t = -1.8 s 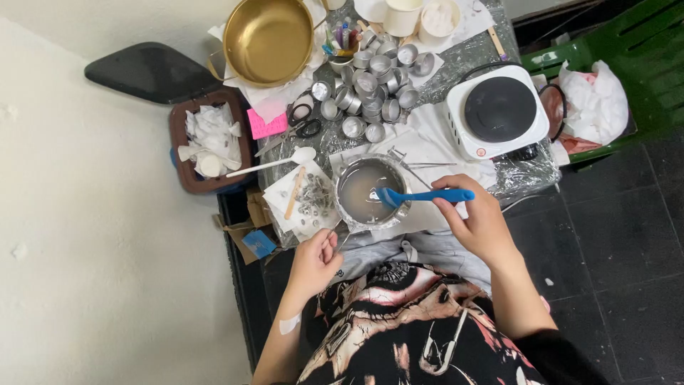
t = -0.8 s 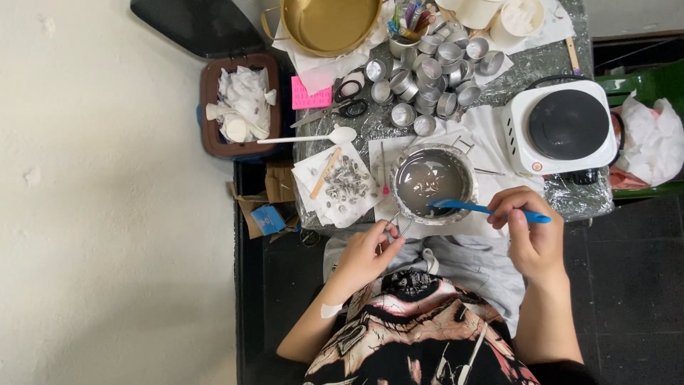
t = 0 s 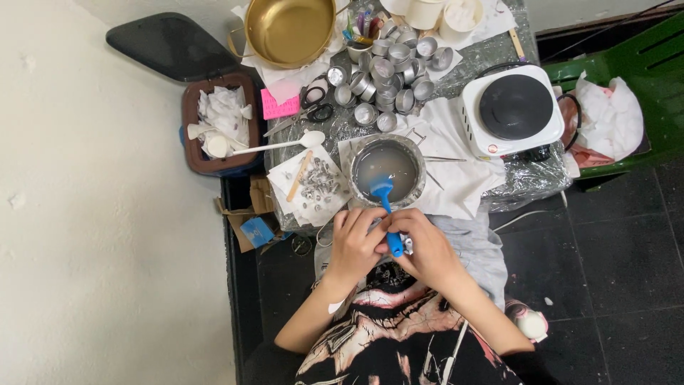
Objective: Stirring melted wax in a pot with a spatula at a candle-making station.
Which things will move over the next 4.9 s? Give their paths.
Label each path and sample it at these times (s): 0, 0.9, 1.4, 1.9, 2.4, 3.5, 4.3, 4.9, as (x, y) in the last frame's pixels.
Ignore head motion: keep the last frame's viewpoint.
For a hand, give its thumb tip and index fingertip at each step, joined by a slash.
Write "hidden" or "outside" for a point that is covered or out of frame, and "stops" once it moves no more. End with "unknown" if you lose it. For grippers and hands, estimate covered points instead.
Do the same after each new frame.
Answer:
blue silicone spatula: (389, 216) (373, 205) (375, 206) (365, 197) (357, 186) (394, 165) (441, 150) (429, 138)
metal tweezers: (433, 179) (447, 170) (463, 174) (454, 173) (458, 169) hidden (436, 157) (436, 157)
left hand: (387, 233)/(390, 220) (380, 217)/(376, 207) (384, 217)/(380, 206) (366, 206)/(360, 194) (356, 190)/(352, 181) (400, 177)/(392, 147) (381, 233)/(370, 225) (384, 230)/(367, 226)
right hand: (381, 249)/(392, 226) (449, 178)/(458, 178) (462, 182)/(473, 185) (451, 177)/(461, 175) (456, 177)/(469, 168) (401, 185)/(406, 155) (450, 145)/(454, 138) (428, 118)/(441, 116)

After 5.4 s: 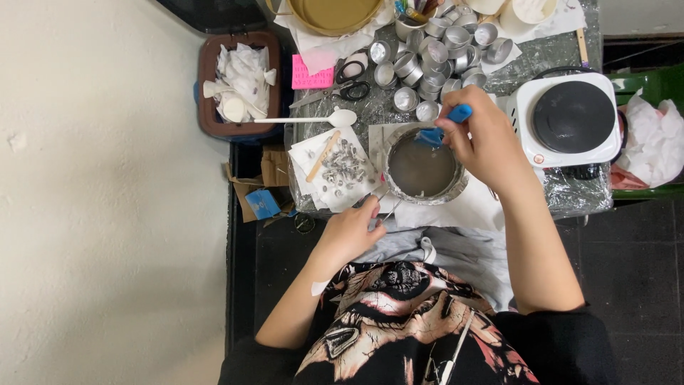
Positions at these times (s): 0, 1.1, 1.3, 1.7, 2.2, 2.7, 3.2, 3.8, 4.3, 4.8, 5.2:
blue silicone spatula: (444, 125) (427, 193) (448, 189) (447, 201) (388, 166) (389, 143) (416, 123) (419, 123) (436, 132) (434, 146) (414, 145)
metal tweezers: (482, 167) (482, 167) (482, 167) (482, 167) (482, 167) (498, 177) stops
left hand: (383, 227)/(374, 211) (382, 218)/(370, 202) (392, 226)/(369, 201) (409, 225)/(398, 200) (390, 181)/(390, 167) (377, 134)/(379, 126) (412, 114)/(412, 84) (414, 107)/(414, 96) (441, 128)/(439, 114) (437, 143)/(427, 129) (411, 139)/(403, 128)
right hand: (439, 122)/(446, 106) (436, 223)/(432, 207) (463, 218)/(454, 204) (446, 229)/(459, 214) (487, 182)/(497, 173) (496, 188)/(503, 182) (494, 189)/(505, 179) (494, 188)/(503, 178) (441, 223)/(442, 222) (388, 207)/(387, 174) (383, 209)/(397, 206)

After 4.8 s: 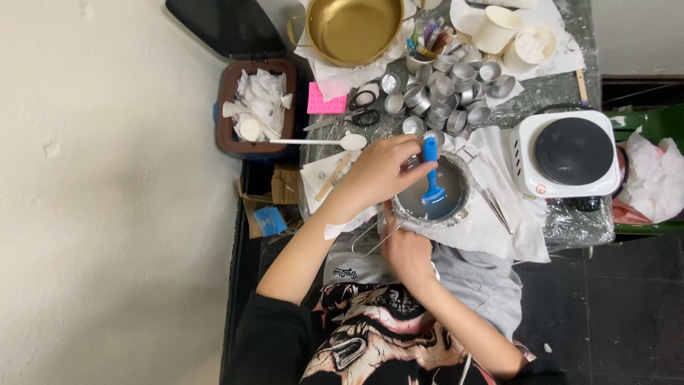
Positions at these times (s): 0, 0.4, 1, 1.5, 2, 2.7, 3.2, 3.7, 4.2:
blue silicone spatula: (432, 171) (413, 170) (406, 172) (406, 171) (406, 166) (463, 194) (491, 195) stops
steel melting pot with wire handle: (431, 188) (431, 188) (431, 188) (431, 188) (431, 188) (431, 188) (438, 172) (444, 174) (444, 174)
left hand: (435, 168)/(425, 156) (410, 164)/(403, 155) (402, 168)/(393, 159) (402, 169)/(395, 159) (405, 164)/(393, 158) (382, 222)/(362, 197) (419, 235)/(418, 229) (394, 205)/(383, 194) (379, 204)/(370, 199)
right hand: (389, 230)/(389, 198) (385, 231)/(398, 229) (381, 223)/(384, 199) (391, 231)/(394, 213) (391, 232)/(389, 216) (467, 191)/(479, 181) (501, 195)/(505, 192) (505, 200)/(509, 195) (508, 202)/(510, 197)

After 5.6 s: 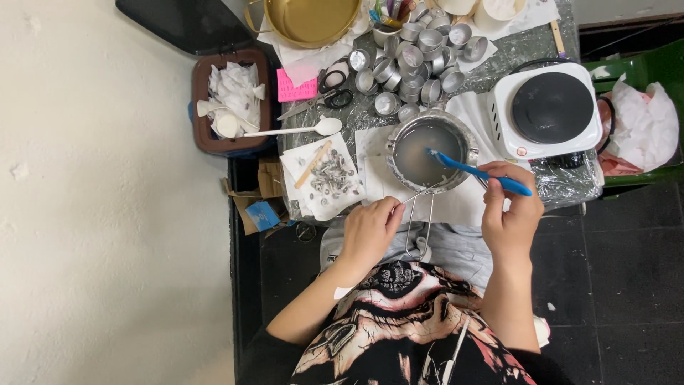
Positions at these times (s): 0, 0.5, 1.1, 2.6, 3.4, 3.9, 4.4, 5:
blue silicone spatula: (478, 173) (485, 170) (485, 166) (483, 163) (459, 200) (459, 193) (485, 185) (477, 178)
needle tool with pink handle: (415, 196) (389, 186) (376, 182) (373, 160) (389, 164) (399, 166) (375, 159) (385, 173)
left hand: (399, 207)/(396, 207) (390, 194)/(384, 204) (379, 189)/(373, 195) (367, 164)/(361, 171) (389, 173)/(381, 174) (392, 171)/(380, 177) (363, 167)/(356, 171) (380, 183)/(371, 190)
right hand: (492, 176)/(495, 174) (498, 172)/(500, 170) (501, 165)/(503, 167) (500, 162)/(502, 160) (474, 213)/(484, 207) (466, 198)/(475, 197) (501, 186)/(507, 182) (491, 179)/(496, 182)

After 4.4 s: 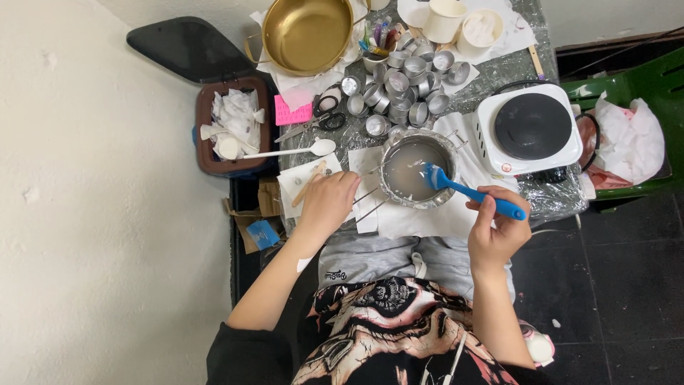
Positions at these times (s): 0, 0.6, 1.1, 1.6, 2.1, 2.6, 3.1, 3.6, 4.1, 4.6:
blue silicone spatula: (473, 194) (465, 187) (462, 189) (461, 190) (461, 190) (461, 190) (463, 191) (454, 194) (449, 189) (455, 188)
needle tool with pink handle: (369, 173) (379, 185) (383, 181) (372, 151) (381, 139) (415, 149) (430, 171) (377, 174) (387, 179) (430, 128)
left hand: (358, 180)/(353, 185) (375, 195)/(367, 203) (372, 191)/(364, 198) (366, 158)/(355, 163) (373, 143)/(363, 149) (408, 157)/(398, 167) (421, 180)/(409, 187) (374, 183)/(371, 190) (388, 186)/(388, 198) (427, 137)/(415, 153)
right hand: (489, 194)/(494, 190) (479, 187)/(483, 190) (476, 189)/(483, 191) (473, 191)/(480, 192) (473, 192)/(480, 193) (472, 192)/(479, 192) (475, 192)/(482, 193) (463, 201)/(477, 195) (475, 208)/(517, 199) (477, 202)/(503, 188)

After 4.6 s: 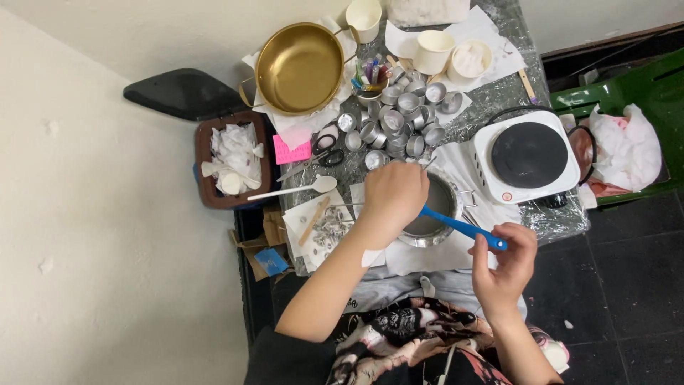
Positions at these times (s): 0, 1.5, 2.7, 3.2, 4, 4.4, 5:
blue silicone spatula: (455, 224) (430, 209) (366, 196) (373, 196) (378, 202) (414, 224) (414, 218)
needle tool with pink handle: (427, 165) (421, 219) (462, 222) (411, 222) (423, 216) (458, 199) (455, 216)
left hand: (425, 174)/(414, 188) (422, 219)/(415, 220) (368, 196)/(364, 194) (378, 198)/(371, 194) (385, 205)/(375, 197) (426, 225)/(414, 213) (429, 220)/(416, 210)
right hand: (478, 237)/(503, 225) (419, 230)/(424, 208) (483, 233)/(478, 225) (428, 228)/(420, 220) (446, 225)/(436, 216) (488, 214)/(468, 195) (489, 233)/(462, 211)

